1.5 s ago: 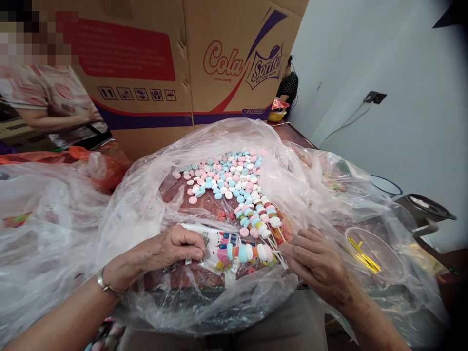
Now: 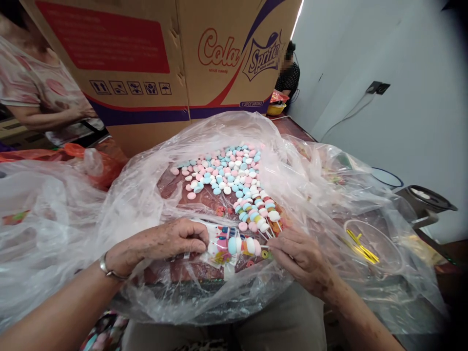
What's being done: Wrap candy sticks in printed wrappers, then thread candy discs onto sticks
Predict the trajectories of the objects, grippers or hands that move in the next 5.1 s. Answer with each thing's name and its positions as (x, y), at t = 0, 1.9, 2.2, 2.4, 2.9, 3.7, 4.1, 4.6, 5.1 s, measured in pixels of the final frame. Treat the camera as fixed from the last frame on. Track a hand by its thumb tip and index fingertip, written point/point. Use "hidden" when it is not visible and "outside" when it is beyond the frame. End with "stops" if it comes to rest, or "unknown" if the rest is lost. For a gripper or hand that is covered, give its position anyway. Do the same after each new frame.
candy stick with stacked colored discs: (243, 247) (225, 261) (220, 255) (221, 259) (222, 268) (226, 243) (227, 233) (222, 239) (220, 238)
clear printed wrapper: (222, 245) (217, 262) (208, 255) (209, 259) (214, 268) (193, 210) (209, 216) (205, 222) (208, 223)
left hand: (210, 252)/(202, 257) (227, 297)/(231, 253) (200, 281)/(201, 263) (203, 280)/(205, 266) (216, 299)/(223, 269) (282, 293)/(281, 267) (191, 215)/(184, 207) (208, 194)/(210, 197) (206, 194)/(214, 199)
right hand: (273, 245)/(271, 256) (252, 255)/(251, 271) (256, 250)/(253, 267) (254, 252)/(253, 269) (252, 261)/(260, 281) (255, 261)/(246, 270) (247, 255)/(240, 265) (245, 266)/(238, 270) (242, 270)/(234, 266)

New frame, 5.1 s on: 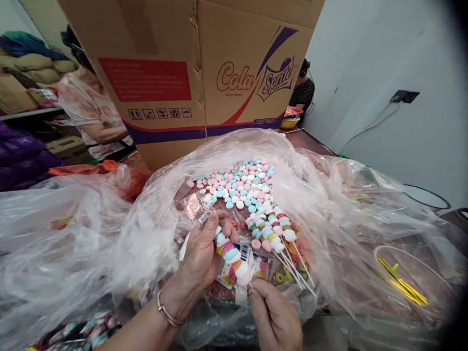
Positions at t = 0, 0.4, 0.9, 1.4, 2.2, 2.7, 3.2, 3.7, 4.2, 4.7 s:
clear printed wrapper: (221, 240) (225, 241) (226, 236) (224, 240) (228, 243) (227, 243) (227, 245) (230, 243) (222, 248) (224, 253)
left hand: (220, 211)/(227, 216) (227, 216)/(229, 217) (222, 215)/(235, 218) (226, 216)/(225, 225) (219, 215)/(227, 229) (216, 211)/(227, 227) (221, 213)/(226, 229) (228, 216)/(231, 232) (215, 219)/(219, 225) (215, 223)/(223, 231)
right hand: (254, 294)/(246, 288) (255, 289)/(246, 289) (251, 277)/(247, 297) (252, 276)/(245, 295) (256, 289)/(247, 283) (245, 281)/(239, 301) (245, 288)/(239, 301) (251, 285)/(242, 288) (254, 286)/(244, 284) (254, 284)/(246, 295)

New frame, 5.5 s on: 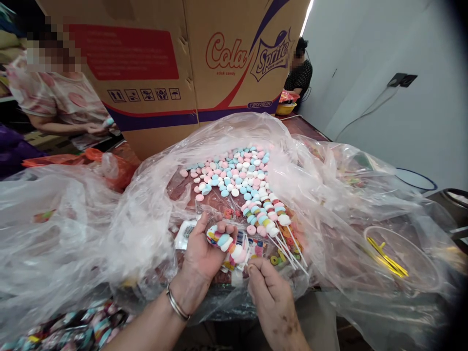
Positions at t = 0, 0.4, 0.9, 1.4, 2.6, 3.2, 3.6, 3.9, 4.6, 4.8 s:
candy stick with stacked colored discs: (229, 246) (225, 250) (225, 247) (226, 249) (242, 238) (213, 234) (228, 227) (228, 232) (221, 238) (222, 237)
clear printed wrapper: (220, 239) (219, 238) (217, 235) (217, 239) (222, 217) (197, 230) (212, 233) (216, 237) (209, 233) (210, 233)
right hand: (250, 265)/(246, 282) (248, 278)/(239, 279) (242, 274)/(235, 281) (247, 270)/(248, 288) (264, 260)/(260, 272) (229, 252)/(231, 268) (244, 248)/(244, 261) (246, 254)/(246, 267) (242, 261)/(237, 266) (243, 261)/(238, 266)

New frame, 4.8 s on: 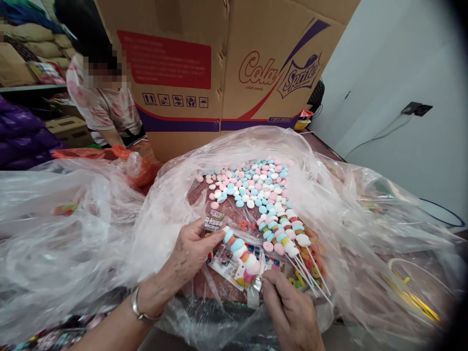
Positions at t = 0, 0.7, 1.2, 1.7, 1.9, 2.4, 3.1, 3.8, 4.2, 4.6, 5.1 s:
candy stick with stacked colored discs: (241, 252) (246, 252) (247, 242) (253, 246) (246, 264) (245, 260) (243, 254) (248, 254) (247, 250) (244, 257) (247, 257)
clear printed wrapper: (232, 247) (237, 251) (234, 242) (233, 239) (229, 246) (231, 245) (235, 238) (237, 238) (240, 239) (236, 247) (239, 248)
left hand: (226, 231)/(225, 228) (234, 239)/(232, 237) (230, 223)/(227, 218) (212, 202)/(218, 207) (208, 197)/(215, 201) (212, 200)/(218, 205) (250, 222)/(244, 233) (252, 215)/(246, 220) (244, 218)/(245, 219) (241, 215)/(239, 217) (246, 217)/(236, 225)
right hand: (266, 282)/(258, 286) (271, 281)/(262, 278) (270, 272)/(261, 279) (273, 282)/(262, 290) (275, 303)/(262, 302) (274, 301)/(264, 289) (260, 278)/(250, 292) (265, 287)/(256, 285) (263, 276)/(258, 295) (264, 282)/(255, 303) (266, 289)/(259, 280)

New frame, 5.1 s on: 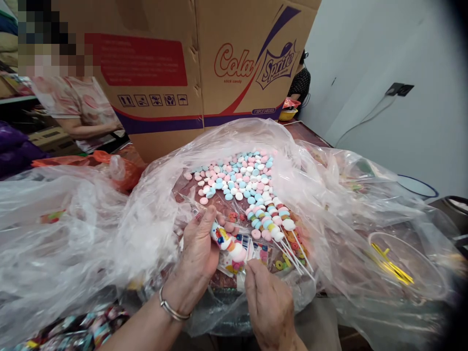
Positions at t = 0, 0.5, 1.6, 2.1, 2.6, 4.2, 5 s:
candy stick with stacked colored discs: (228, 244) (222, 240) (221, 240) (222, 231) (235, 232) hidden hidden
clear printed wrapper: (221, 236) (216, 233) (216, 229) (217, 223) (232, 222) hidden hidden
left hand: (223, 205)/(217, 215) (206, 202)/(211, 205) (232, 216)/(227, 235) (243, 229)/(251, 237) (255, 248)/(258, 264) unknown
right hand: (248, 271)/(244, 264) (242, 262)/(239, 286) (240, 267)/(234, 280) (238, 261)/(230, 271) (247, 249)/(246, 243) (351, 219)/(339, 223) (402, 255)/(390, 255)

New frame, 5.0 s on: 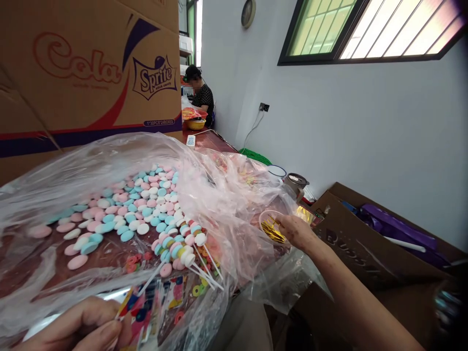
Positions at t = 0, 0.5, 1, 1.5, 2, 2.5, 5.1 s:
clear printed wrapper: hidden hidden (140, 348) outside outside hidden hidden
gold twist tie: hidden (275, 228) (250, 226) (126, 298) hidden hidden hidden
right hand: (278, 225)/(275, 226) (276, 224)/(275, 229) (252, 229)/(246, 231) (138, 302)/(140, 326) outside (135, 305)/(138, 310) unknown

